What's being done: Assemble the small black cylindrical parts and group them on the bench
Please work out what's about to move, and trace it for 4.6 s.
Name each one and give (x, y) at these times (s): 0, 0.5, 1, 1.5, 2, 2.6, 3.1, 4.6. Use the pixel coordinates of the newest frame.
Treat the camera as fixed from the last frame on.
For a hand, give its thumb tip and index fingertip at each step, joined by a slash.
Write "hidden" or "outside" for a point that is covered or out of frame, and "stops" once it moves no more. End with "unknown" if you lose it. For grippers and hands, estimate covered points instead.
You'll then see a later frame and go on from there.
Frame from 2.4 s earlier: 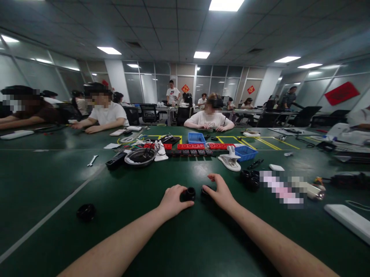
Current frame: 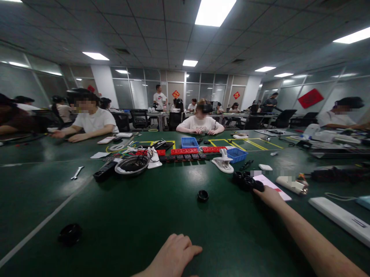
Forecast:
black cylindrical part with a raised neck: hidden (258, 186) (256, 185) (248, 184) (248, 184) (248, 184) (248, 184) hidden
small black cylindrical ring: (202, 196) (202, 196) (202, 196) (198, 196) (231, 186) (268, 176) (258, 182) hidden
wide black cylindrical part: (70, 235) (70, 235) (70, 235) (70, 235) (70, 235) (70, 235) (70, 235) (104, 211)
left hand: outside/(204, 249) outside/(206, 250) outside/(204, 251) outside/(201, 251) (202, 276)/(204, 251) (199, 271)/(203, 251) (198, 272)/(203, 252) (114, 215)/(109, 207)

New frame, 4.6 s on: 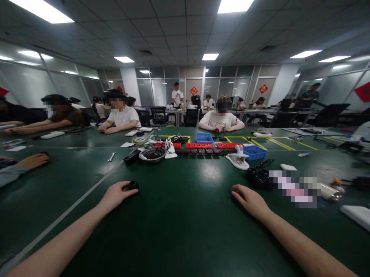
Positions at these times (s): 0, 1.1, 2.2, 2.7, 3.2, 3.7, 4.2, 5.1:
wide black cylindrical part: (131, 186) (200, 184) (201, 188) (201, 188) (200, 187) (202, 191) stops
left hand: (138, 189)/(134, 184) (201, 187)/(203, 180) (201, 192)/(202, 185) (204, 194)/(203, 187) (203, 190)/(200, 185) (203, 197)/(203, 190) stops
right hand: (234, 193)/(232, 190) (204, 195)/(201, 188) (201, 197)/(200, 187) (203, 198)/(204, 194) (201, 193)/(204, 190) (206, 202)/(202, 195) stops

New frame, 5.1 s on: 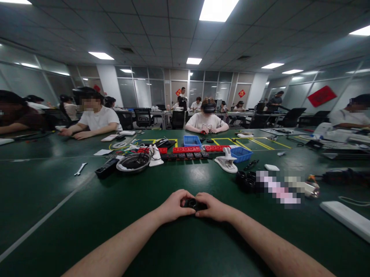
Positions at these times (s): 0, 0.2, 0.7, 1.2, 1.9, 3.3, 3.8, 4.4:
right hand: (197, 216)/(194, 209) (196, 216)/(193, 208) (196, 215)/(197, 208) (191, 209)/(196, 205) (195, 216)/(193, 209) (197, 218)/(193, 211) (196, 218)/(192, 210) (192, 213)/(196, 205)

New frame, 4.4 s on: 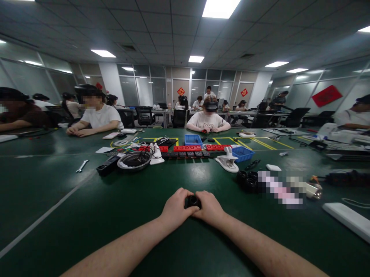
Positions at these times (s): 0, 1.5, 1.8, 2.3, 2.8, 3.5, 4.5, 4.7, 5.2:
right hand: (192, 212)/(196, 204) (194, 216)/(197, 205) (191, 210)/(195, 202) (197, 216)/(192, 208) (194, 215)/(198, 206) (197, 214)/(194, 208) (192, 210)/(197, 205) (191, 215)/(192, 201) (195, 214)/(194, 208)

